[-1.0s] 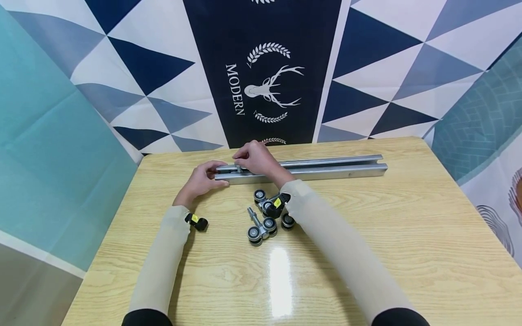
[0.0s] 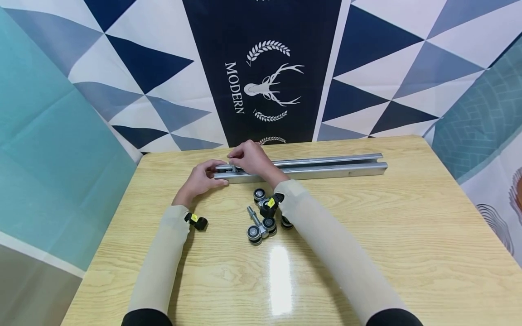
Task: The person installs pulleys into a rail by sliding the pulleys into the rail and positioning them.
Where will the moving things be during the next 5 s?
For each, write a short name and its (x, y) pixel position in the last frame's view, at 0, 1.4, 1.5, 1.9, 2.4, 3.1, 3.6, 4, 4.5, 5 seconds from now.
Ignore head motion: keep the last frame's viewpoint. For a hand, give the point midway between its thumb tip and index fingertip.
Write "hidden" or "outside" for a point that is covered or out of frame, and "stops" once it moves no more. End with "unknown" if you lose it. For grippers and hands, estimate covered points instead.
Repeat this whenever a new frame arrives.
right hand: (237, 159) (237, 154) (238, 153) (244, 155) (263, 155) (298, 153) (320, 148) (327, 148) (322, 166) (318, 196)

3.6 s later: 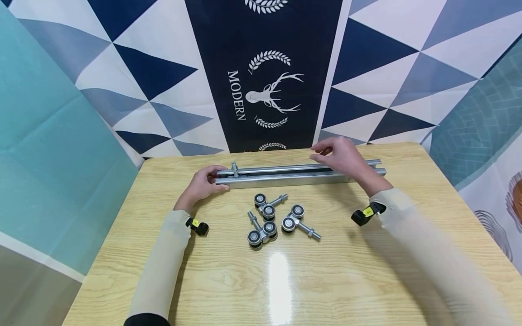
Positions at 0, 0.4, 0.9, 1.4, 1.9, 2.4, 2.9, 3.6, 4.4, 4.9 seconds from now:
metal four-wheel pulley with bolt: (298, 222) (298, 222) (298, 222) (298, 222) (298, 222) (295, 220) (295, 220) (294, 220) (300, 212) (305, 211)
right hand: (320, 153) (326, 153) (321, 171) (317, 200) (319, 228) (314, 238) (313, 240) (315, 234) (324, 217) (325, 209)

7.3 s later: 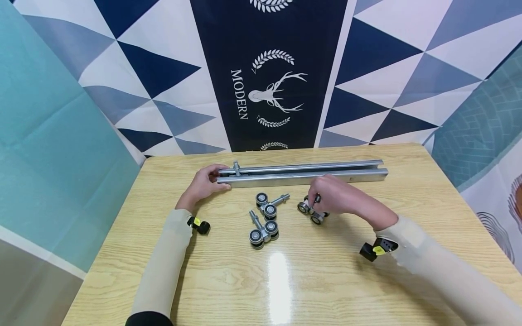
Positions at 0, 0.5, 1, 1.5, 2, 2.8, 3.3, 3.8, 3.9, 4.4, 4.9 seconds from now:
metal four-wheel pulley with bolt: (313, 208) (317, 208) (319, 208) (318, 208) (318, 208) (319, 208) (323, 198) (337, 184) (340, 180) (356, 165) (371, 159)
right hand: (322, 207) (330, 207) (326, 206) (322, 202) (324, 205) (325, 205) (332, 195) (345, 178) (349, 174) (366, 158) (382, 151)

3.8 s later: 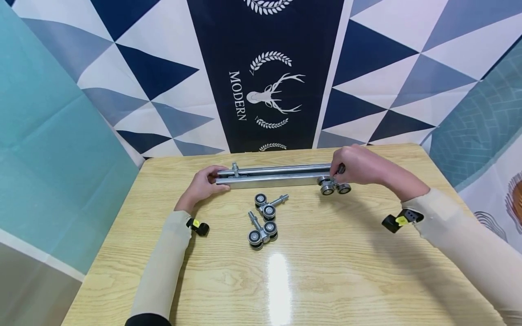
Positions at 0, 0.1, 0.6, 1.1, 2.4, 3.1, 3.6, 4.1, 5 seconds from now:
metal four-wheel pulley with bolt: (335, 184) (338, 180) (354, 166) (369, 159) (399, 159) (393, 169) stops
right hand: (343, 178) (347, 174) (364, 158) (379, 151) (409, 152) (401, 162) (398, 159) (403, 157) (404, 158)

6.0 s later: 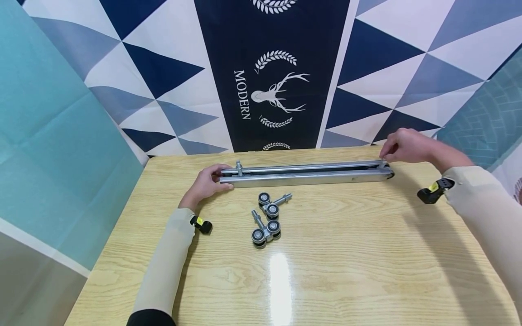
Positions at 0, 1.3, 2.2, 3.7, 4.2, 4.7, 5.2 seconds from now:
metal four-wheel pulley with bolt: (383, 167) (363, 167) (344, 167) (306, 168) (303, 169) (303, 169) (294, 169)
right hand: (392, 159) (371, 161) (352, 161) (312, 163) (309, 163) (308, 163) (300, 164)

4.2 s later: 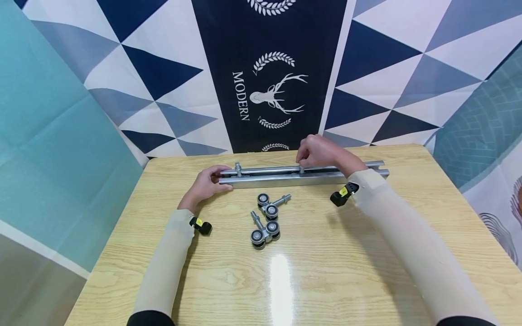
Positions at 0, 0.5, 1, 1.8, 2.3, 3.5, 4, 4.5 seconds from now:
metal four-wheel pulley with bolt: (302, 169) (302, 169) (293, 169) (281, 171) stops
right hand: (308, 164) (307, 164) (298, 164) (284, 165) stops

